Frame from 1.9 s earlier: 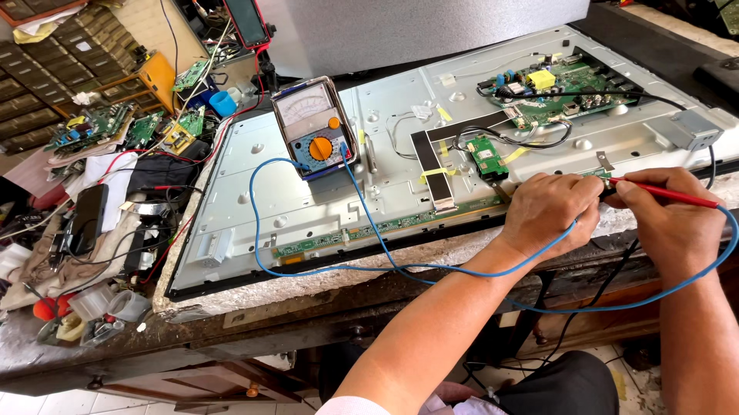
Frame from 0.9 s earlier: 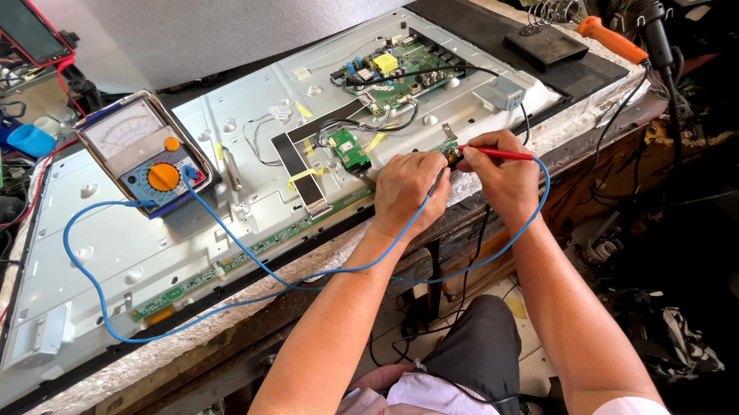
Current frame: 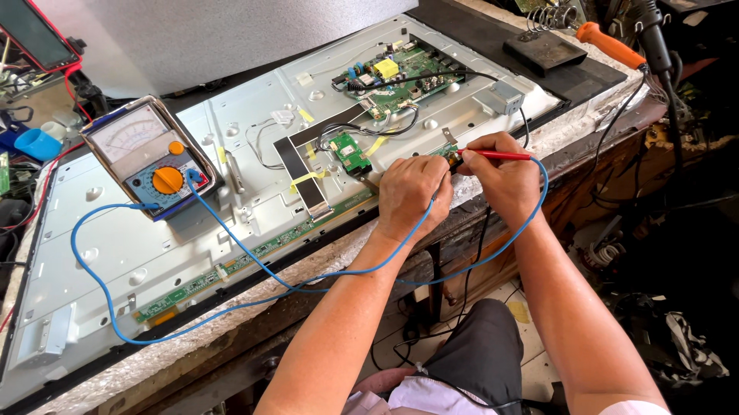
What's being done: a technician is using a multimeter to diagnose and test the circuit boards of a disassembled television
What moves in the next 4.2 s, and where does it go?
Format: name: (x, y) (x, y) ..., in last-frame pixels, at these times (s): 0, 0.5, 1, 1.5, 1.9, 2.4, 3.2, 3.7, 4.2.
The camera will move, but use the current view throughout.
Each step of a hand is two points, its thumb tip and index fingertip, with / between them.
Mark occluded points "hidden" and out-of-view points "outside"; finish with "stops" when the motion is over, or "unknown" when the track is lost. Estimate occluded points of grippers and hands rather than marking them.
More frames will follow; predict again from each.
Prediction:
black multimeter probe with blue lead: (443, 180) (439, 179) (439, 180) (443, 181) (446, 177) (431, 175) (411, 154) (417, 149) (419, 146)
left hand: (445, 168)/(439, 181) (435, 169)/(433, 180) (435, 171)/(432, 180) (435, 174)/(436, 179) (443, 171)/(440, 183) (446, 163)/(440, 165) (431, 144)/(427, 146) (437, 144)/(431, 145) (437, 146)/(433, 146)

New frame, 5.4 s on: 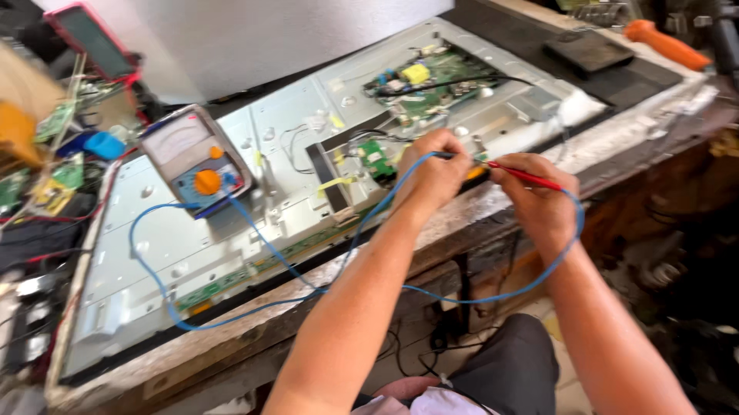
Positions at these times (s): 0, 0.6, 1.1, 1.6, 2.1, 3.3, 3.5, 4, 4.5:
black multimeter probe with blue lead: (447, 156) (446, 159) (446, 158) (451, 156) (457, 160) (458, 187) stops
left hand: (466, 155)/(465, 155) (461, 161)/(461, 165) (466, 162)/(463, 162) (472, 159)/(467, 157) (467, 162)/(467, 162) (473, 176)/(467, 178) (473, 178)/(467, 180) (477, 182)/(470, 183) (465, 181)/(462, 182)
right hand: (493, 170)/(498, 161) (489, 171)/(497, 163) (487, 171)/(496, 161) (485, 170)/(495, 160) (492, 170)/(499, 161) (498, 164)/(504, 155) (498, 164)/(504, 155) (499, 164)/(506, 154) (497, 156)/(501, 153)

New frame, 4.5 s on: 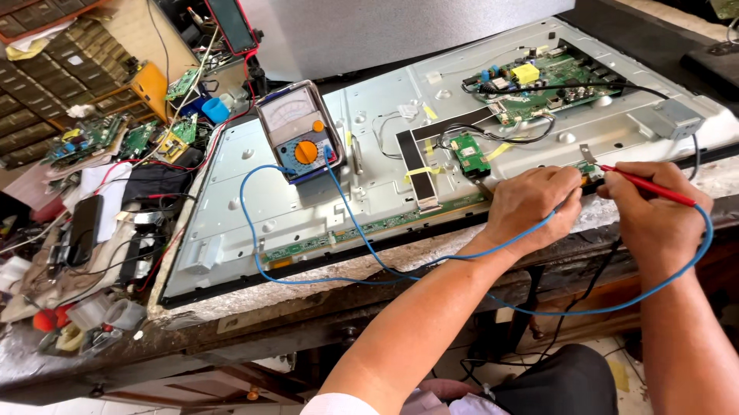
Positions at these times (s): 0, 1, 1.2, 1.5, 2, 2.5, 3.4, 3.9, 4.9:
black multimeter probe with blue lead: (569, 196) (560, 195) (558, 193) (562, 187) (563, 174) (559, 173) (552, 171) (557, 175) (560, 196)
left hand: (572, 190)/(569, 190) (578, 185)/(570, 188) (578, 187)/(568, 187) (581, 185)/(570, 184) (571, 181)/(570, 182) (571, 176)/(567, 178) (578, 177)/(572, 176) (571, 175)/(566, 178) (579, 191)/(570, 191)

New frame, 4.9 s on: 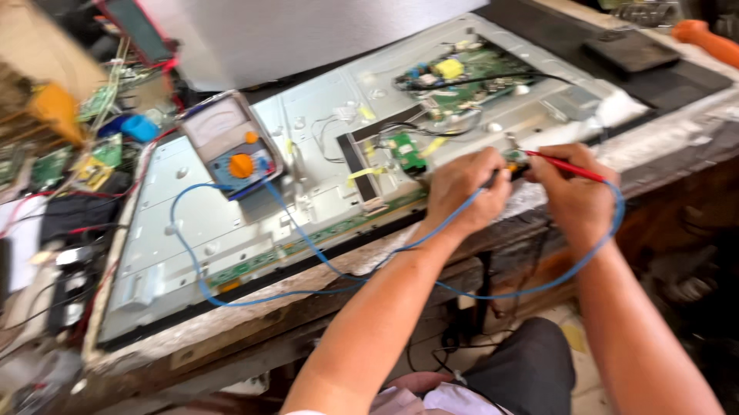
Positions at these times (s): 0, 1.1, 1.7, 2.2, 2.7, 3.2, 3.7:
left hand: (507, 172)/(499, 172) (508, 179)/(500, 180) (499, 185)/(494, 181) (496, 181)/(492, 179) (503, 178)/(493, 179) (503, 178)/(496, 179) (500, 184)/(494, 186)

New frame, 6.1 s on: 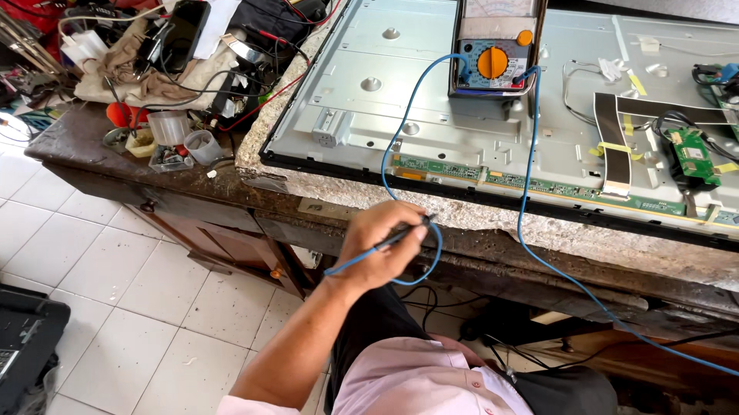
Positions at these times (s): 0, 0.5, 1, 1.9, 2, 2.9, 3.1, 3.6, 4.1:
red multimeter probe with blue lead: hidden outside (551, 271) (552, 271) (559, 266) (515, 209) (537, 199) (547, 174) (551, 172)
black multimeter probe with blue lead: (401, 234) (380, 210) (443, 231) (432, 207) (429, 205) (422, 184) stops
left hand: (420, 232)/(418, 230) (395, 203)/(396, 197) (465, 225)/(458, 223) (449, 202)/(442, 200) (442, 199)/(437, 202) (444, 176)/(437, 176) stops

